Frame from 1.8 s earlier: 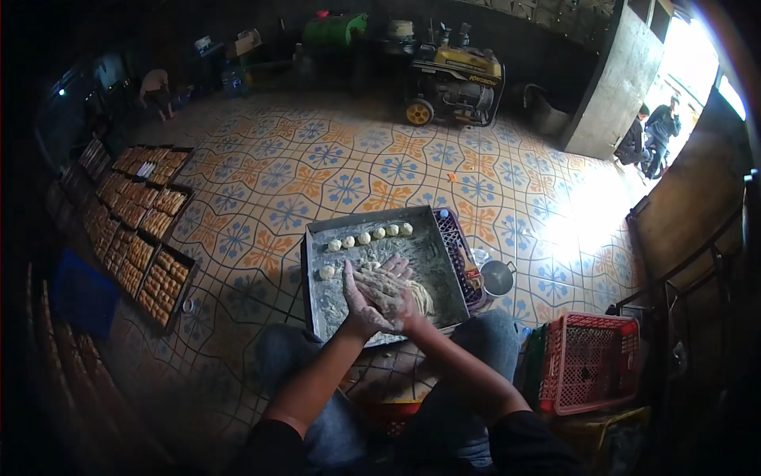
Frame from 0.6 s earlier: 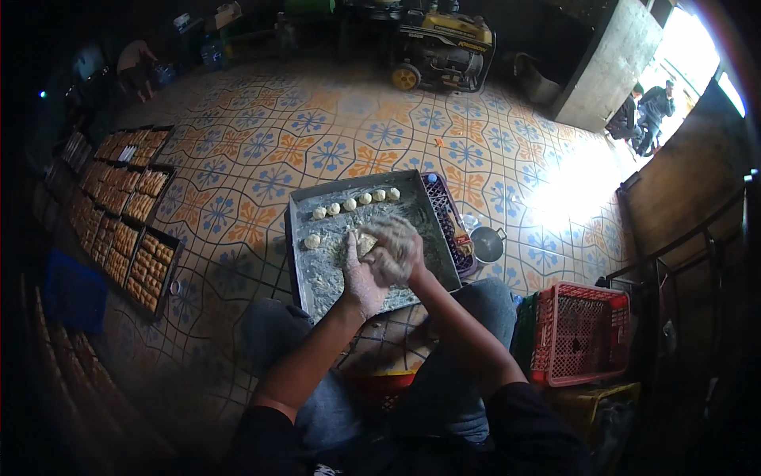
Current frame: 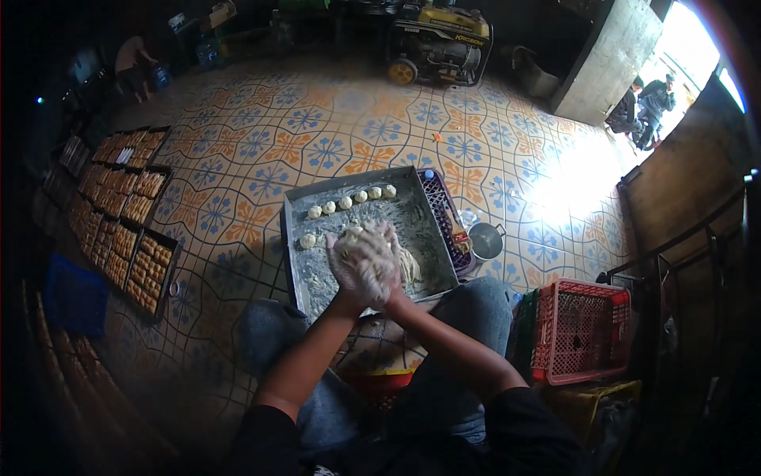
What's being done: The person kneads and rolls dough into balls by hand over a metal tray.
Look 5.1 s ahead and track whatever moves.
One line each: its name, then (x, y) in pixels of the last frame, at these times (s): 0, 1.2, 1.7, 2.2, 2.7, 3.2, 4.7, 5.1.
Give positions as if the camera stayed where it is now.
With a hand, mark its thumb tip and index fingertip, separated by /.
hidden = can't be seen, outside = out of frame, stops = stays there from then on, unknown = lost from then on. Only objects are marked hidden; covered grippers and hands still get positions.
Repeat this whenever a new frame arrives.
small dough piece: (366, 262) (382, 266) (368, 267) (364, 261) (382, 256) (358, 268) (379, 263) (377, 262)
left hand: (333, 235)/(381, 220) (359, 243)/(375, 211) (319, 242)/(380, 219) (318, 234)/(378, 214) (340, 228)/(397, 216) (321, 231)/(373, 214) (334, 233)/(399, 225) (330, 228)/(391, 218)
right hand: (372, 243)/(368, 224) (390, 253)/(372, 224) (356, 275)/(350, 252) (343, 253)/(355, 228) (340, 244)/(367, 209) (353, 286)/(344, 257) (361, 269)/(362, 252) (368, 275)/(356, 254)

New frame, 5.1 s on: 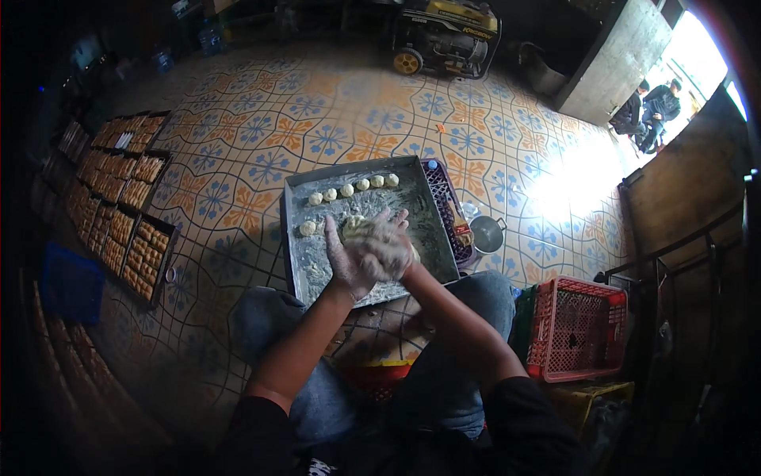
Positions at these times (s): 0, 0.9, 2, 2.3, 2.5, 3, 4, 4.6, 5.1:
left hand: (326, 217)/(389, 208) (325, 222)/(392, 214) (306, 216)/(380, 205) (296, 214)/(373, 193) (311, 216)/(382, 209) (324, 220)/(391, 215) (333, 208)/(378, 204) (327, 218)/(385, 216) (332, 226)/(396, 211)
right hand: (364, 266)/(352, 244) (361, 248)/(354, 231) (360, 246)/(352, 225) (332, 296)/(319, 271) (361, 243)/(354, 221) (355, 247)/(356, 232) (354, 252)/(352, 221) (366, 238)/(359, 220) (345, 241)/(377, 215)

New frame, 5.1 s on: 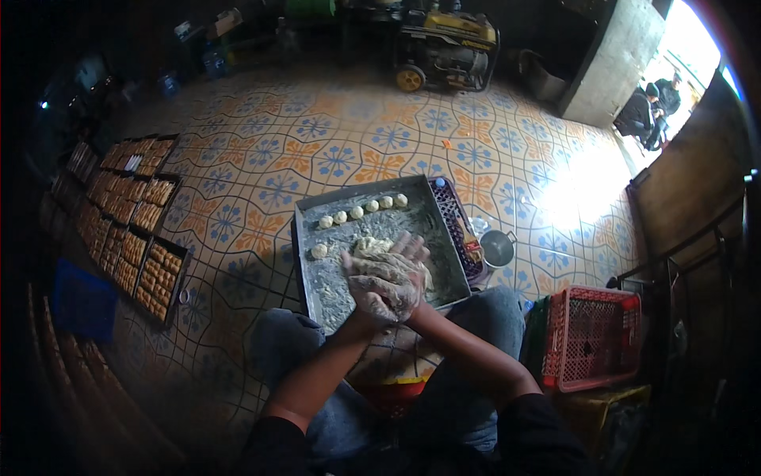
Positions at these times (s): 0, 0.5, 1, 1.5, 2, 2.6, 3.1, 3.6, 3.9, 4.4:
small dough piece: (387, 267) (387, 268) (387, 270) (388, 268) (389, 266) (374, 279) (390, 266) (379, 283) (377, 278) (402, 265)
left hand: (346, 249)/(409, 232) (360, 258)/(415, 235) (343, 264)/(401, 238) (329, 258)/(398, 233) (342, 249)/(402, 235) (338, 249)/(400, 237) (339, 248)/(395, 238) (339, 251)/(405, 239) (342, 250)/(398, 239) (386, 264)/(405, 256)
right hand: (359, 263)/(390, 237) (342, 273)/(380, 234) (364, 281)/(358, 256) (354, 266)/(369, 242) (372, 278)/(368, 256) (367, 283)/(368, 265) (374, 266)/(376, 248) (383, 253)/(394, 241) (391, 254)/(403, 250) (400, 222)/(385, 218)

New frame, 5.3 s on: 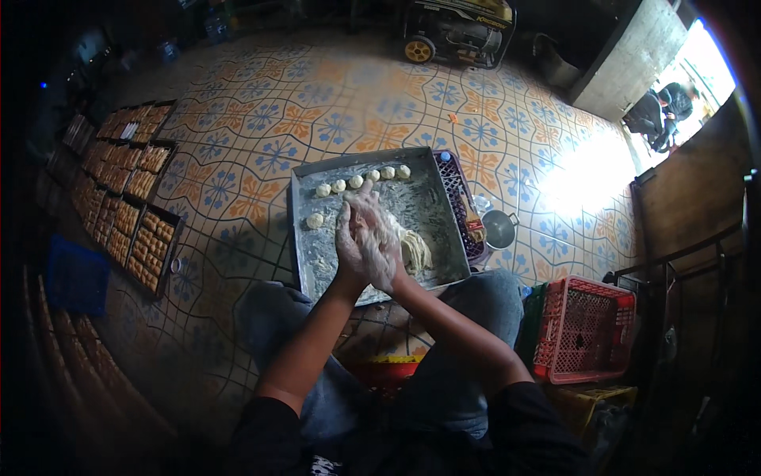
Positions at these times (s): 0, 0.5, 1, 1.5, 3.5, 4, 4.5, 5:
small dough piece: (364, 238) (372, 238) (380, 242) (370, 241) hidden hidden (380, 237) hidden
left hand: (343, 205)/(370, 188) (367, 216)/(372, 193) (390, 222)/(388, 196) (369, 215)/(371, 191) (357, 221)/(393, 209) (320, 207)/(372, 187) (350, 213)/(386, 204) (367, 209)/(403, 207)
right hand: (361, 227)/(354, 204) (383, 221)/(383, 192) (400, 221)/(386, 203) (387, 219)/(371, 197) (364, 238)/(365, 208) (345, 261)/(339, 219) (360, 241)/(351, 209) (365, 219)/(384, 198)

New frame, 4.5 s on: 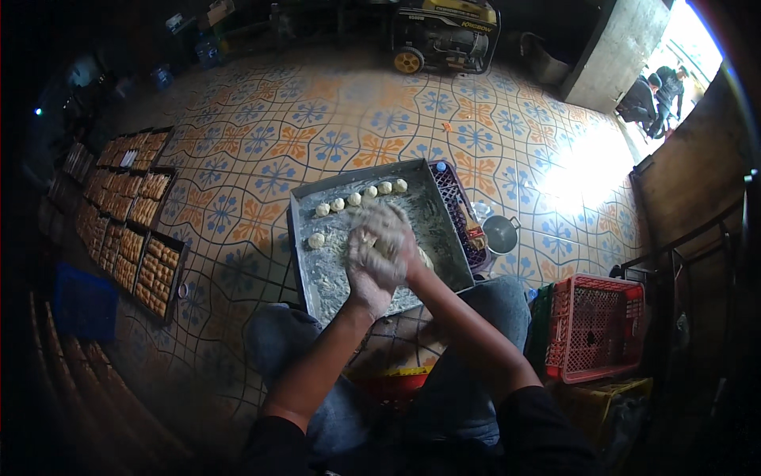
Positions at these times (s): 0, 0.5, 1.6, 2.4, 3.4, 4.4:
left hand: (346, 232)/(381, 220) (362, 227)/(398, 222) (337, 228)/(367, 216) (356, 235)/(375, 222) (331, 225)/(363, 200) (328, 236)/(388, 223)
right hand: (357, 259)/(346, 229) (361, 237)/(378, 215) (338, 270)/(334, 213) (368, 242)/(363, 217) (351, 260)/(347, 233) (348, 258)/(347, 242)

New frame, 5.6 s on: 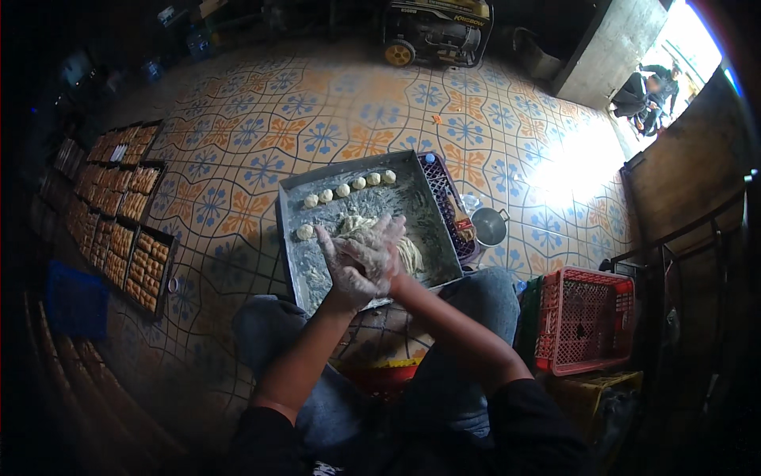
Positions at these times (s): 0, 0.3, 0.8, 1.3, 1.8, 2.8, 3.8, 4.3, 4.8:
small dough piece: (361, 259) (365, 256) (381, 246) hidden hidden (364, 248) (364, 243) (373, 244) (383, 241)
left hand: (323, 229)/(385, 220) (339, 232)/(384, 227) (334, 229)/(388, 221) (324, 228)/(373, 209) (324, 233)/(366, 212) (327, 220)/(382, 213) (349, 222)/(361, 203) (353, 219)/(361, 205) (356, 220)/(383, 217)
right hand: (351, 249)/(350, 232) (352, 240)/(349, 233) (382, 216)/(367, 213) (336, 226)/(354, 200) (358, 218)/(378, 208) (352, 235)/(349, 225) (381, 207)/(355, 192) (392, 195)/(369, 179) (397, 183)/(403, 160)

